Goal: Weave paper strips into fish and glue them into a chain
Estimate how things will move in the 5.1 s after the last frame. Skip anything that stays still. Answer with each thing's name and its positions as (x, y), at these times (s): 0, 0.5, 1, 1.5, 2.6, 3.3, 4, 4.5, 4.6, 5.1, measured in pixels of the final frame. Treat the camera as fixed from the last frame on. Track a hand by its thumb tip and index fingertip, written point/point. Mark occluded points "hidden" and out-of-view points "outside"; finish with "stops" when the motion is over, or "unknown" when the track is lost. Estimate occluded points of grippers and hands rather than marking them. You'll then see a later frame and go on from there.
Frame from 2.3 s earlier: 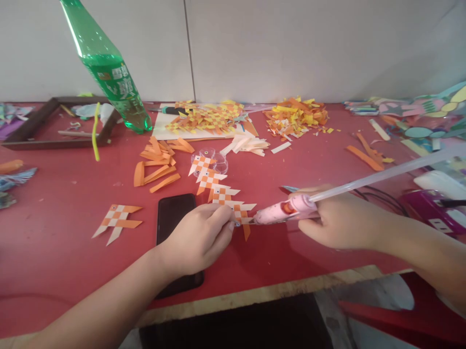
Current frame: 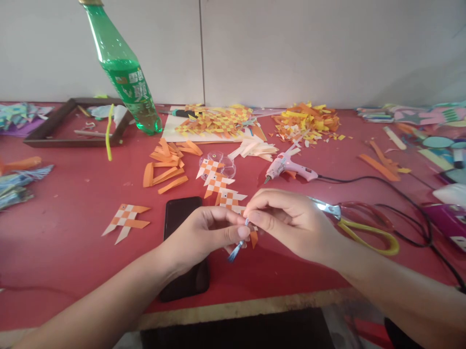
small blue tassel: (236, 250) (237, 249) (254, 247) (247, 265) (248, 247) (248, 228) hidden hidden hidden hidden
left hand: (252, 232)/(248, 232) (250, 226)/(248, 236) (256, 246)/(253, 255) (257, 247)/(255, 263) (250, 231)/(255, 245) (245, 224)/(248, 240) (247, 223)/(250, 235) (247, 223)/(249, 234) (247, 224)/(249, 236) (250, 231)/(251, 240)
right hand: (248, 214)/(247, 223) (253, 227)/(249, 226) (255, 253)/(255, 242) (255, 244)/(252, 243) (260, 227)/(250, 241) (254, 227)/(244, 217) (257, 223)/(247, 225) (256, 228)/(248, 231) (256, 227)/(249, 231) (257, 235)/(252, 237)

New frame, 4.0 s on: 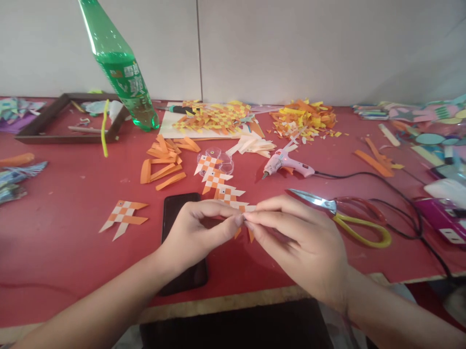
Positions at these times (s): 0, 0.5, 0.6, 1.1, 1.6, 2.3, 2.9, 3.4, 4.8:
small blue tassel: hidden hidden hidden hidden (282, 230) (270, 231) (275, 239) (277, 237) hidden
left hand: (245, 217)/(248, 228) (244, 217)/(246, 228) (245, 218)/(247, 230) (247, 225)/(248, 234) (241, 221)/(245, 225) (241, 231)/(246, 231) (241, 233)/(246, 231) stops
right hand: (255, 217)/(245, 219) (253, 221)/(245, 224) (254, 221)/(246, 225) (255, 229)/(250, 231) (272, 222)/(265, 226) (262, 225)/(251, 225) (267, 233)/(257, 226) (262, 226)/(248, 221) (266, 236)/(251, 224)

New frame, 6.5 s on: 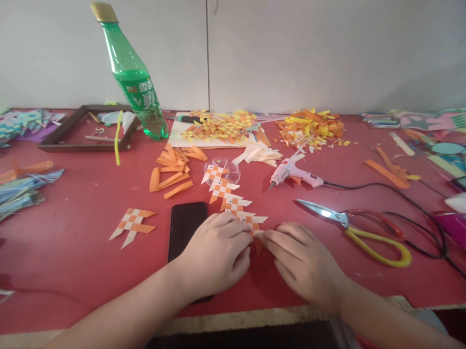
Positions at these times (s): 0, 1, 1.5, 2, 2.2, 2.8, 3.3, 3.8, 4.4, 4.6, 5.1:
chain of orange and cream woven paper fish: (231, 201) (231, 201) (232, 203) (233, 204) (235, 205) (242, 210) (234, 81) (216, 117) (212, 118) (215, 120) (215, 120)
small blue tassel: hidden hidden hidden hidden (290, 252) (294, 263) (294, 112) (248, 130) (249, 128) stops
left hand: (246, 246)/(254, 246) (211, 192)/(207, 184) (216, 197)/(210, 192) (218, 195)/(210, 191) (218, 195)/(208, 191) (225, 206)/(217, 205) (218, 199)/(218, 191) (224, 208)/(226, 197) (227, 212)/(231, 203) (233, 220)/(238, 216) (235, 218)/(239, 219)
right hand: (277, 248)/(256, 238) (285, 246)/(257, 239) (286, 248)/(258, 239) (300, 257)/(267, 239) (300, 259)/(276, 235) (249, 211)/(247, 204) (247, 65)/(246, 71) (225, 109)/(227, 104) (222, 127)/(224, 121) (235, 122)/(237, 116) (304, 179)/(306, 177)

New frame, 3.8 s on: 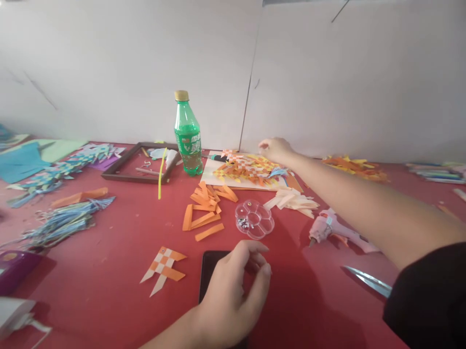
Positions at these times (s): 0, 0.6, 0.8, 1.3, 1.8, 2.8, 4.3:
folded cream paper strip: hidden hidden hidden hidden (333, 209) (333, 209) (291, 276)
left hand: (265, 269)/(267, 257) (268, 275)/(272, 264) (277, 289)/(282, 284) (276, 285)/(280, 287) (270, 294)/(271, 306) (264, 286)/(261, 295) (265, 285)/(264, 291)
right hand: (256, 153)/(258, 148) (251, 168)/(253, 162) (266, 165)/(267, 160) (353, 240)/(355, 238) (370, 237)/(364, 235) (328, 200)/(331, 202) (293, 273)/(288, 274)

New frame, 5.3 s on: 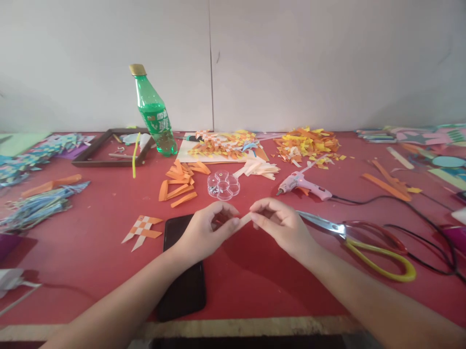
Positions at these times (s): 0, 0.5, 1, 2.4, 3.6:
folded cream paper strip: (245, 220) (236, 246) (231, 248) (244, 241) (230, 233)
bunch of folded orange paper strips: (182, 195) (182, 195) (182, 195) (180, 197) (253, 218)
left hand: (239, 220)/(237, 218) (247, 231)/(240, 220) (245, 229)/(238, 231) (250, 239)/(246, 240) (238, 218)/(237, 218)
right hand: (251, 214)/(251, 213) (251, 227)/(243, 221) (243, 219)/(242, 220) (188, 192)/(188, 197) (279, 209)/(260, 203)

